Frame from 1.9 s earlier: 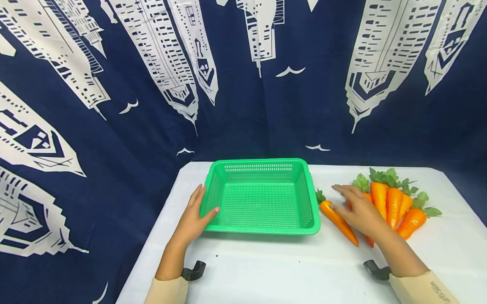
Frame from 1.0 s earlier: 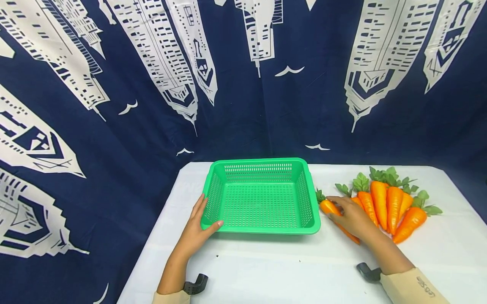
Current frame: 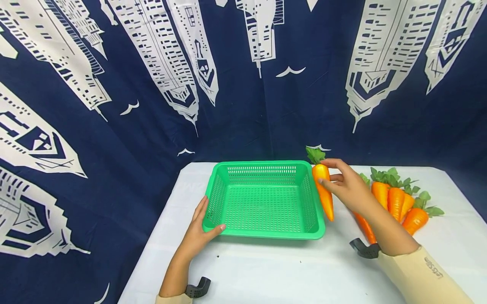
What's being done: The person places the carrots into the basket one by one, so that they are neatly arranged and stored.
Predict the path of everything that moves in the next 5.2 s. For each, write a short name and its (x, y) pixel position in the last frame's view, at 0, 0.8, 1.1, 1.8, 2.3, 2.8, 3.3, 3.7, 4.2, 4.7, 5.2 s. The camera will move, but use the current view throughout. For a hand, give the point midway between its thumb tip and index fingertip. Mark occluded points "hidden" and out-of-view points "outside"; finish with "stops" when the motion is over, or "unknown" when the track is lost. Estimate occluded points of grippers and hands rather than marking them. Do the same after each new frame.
yellow-orange toy carrot: (324, 189) (276, 173) (266, 186) (265, 206) stops
right hand: (325, 171) (282, 157) (269, 171) (266, 194) (267, 186) (274, 164) (301, 154) (329, 158) (349, 177) (358, 191) (354, 201)

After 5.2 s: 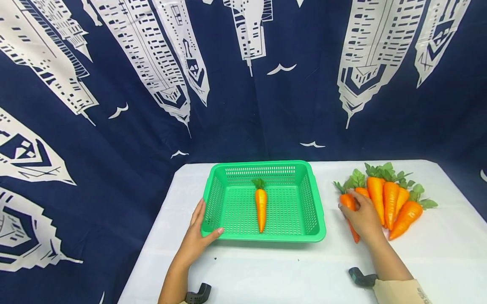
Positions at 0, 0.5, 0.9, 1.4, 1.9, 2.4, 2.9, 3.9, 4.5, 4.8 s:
orange toy carrot: (351, 215) (345, 212) (342, 202) (328, 185) (306, 177) (281, 176) (272, 191) (275, 210) stops
right hand: (349, 197) (346, 199) (344, 185) (332, 168) (309, 158) (286, 158) (274, 177) (275, 192) (285, 164) (293, 156)

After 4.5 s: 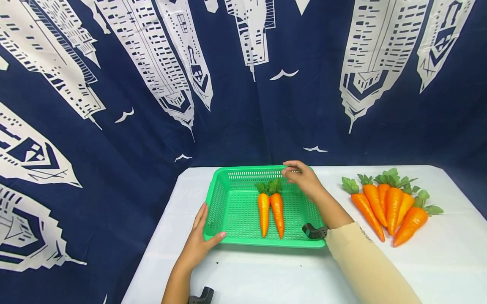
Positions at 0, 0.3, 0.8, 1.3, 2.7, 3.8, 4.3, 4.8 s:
orange toy carrot: (411, 225) (411, 225) (411, 225) (411, 225) (408, 224) (404, 209) (374, 197) (335, 183)
right hand: (288, 168) (296, 160) (328, 162) (368, 175) (425, 214) (420, 196) (386, 179) (343, 166)

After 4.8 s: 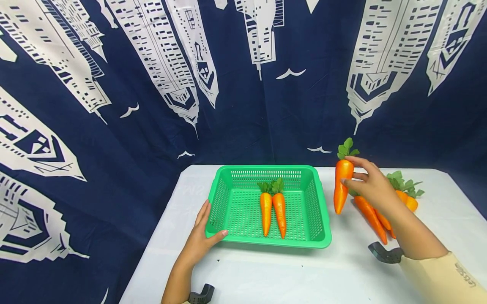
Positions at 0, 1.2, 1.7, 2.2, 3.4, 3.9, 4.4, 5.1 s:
orange toy carrot: (342, 184) (276, 184) (273, 198) (271, 211) stops
right hand: (349, 167) (280, 170) (277, 186) (274, 197) (284, 169) (309, 162) (348, 163) (396, 173)

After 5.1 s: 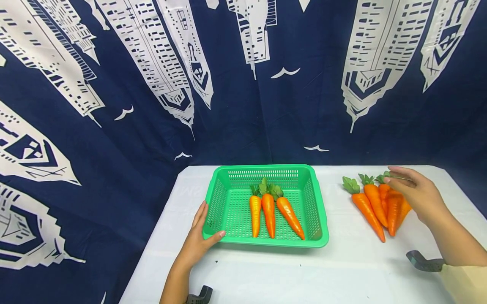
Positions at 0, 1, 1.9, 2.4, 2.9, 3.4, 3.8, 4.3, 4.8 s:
orange toy carrot: (393, 211) (392, 210) (389, 205) (380, 197) (363, 186) (340, 176) (317, 172) (291, 172) (269, 182)
right hand: (392, 171) (401, 192) (402, 189) (393, 178) (375, 164) (348, 154) (325, 151) (296, 154) (274, 166)

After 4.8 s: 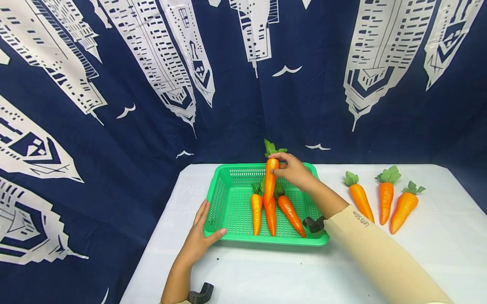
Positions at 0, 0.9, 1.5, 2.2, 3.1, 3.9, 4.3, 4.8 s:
orange toy carrot: (270, 180) (262, 204) (259, 212) stops
right hand: (275, 165) (266, 190) (264, 200) (261, 180) (309, 159) (341, 184) (341, 202) (338, 209)

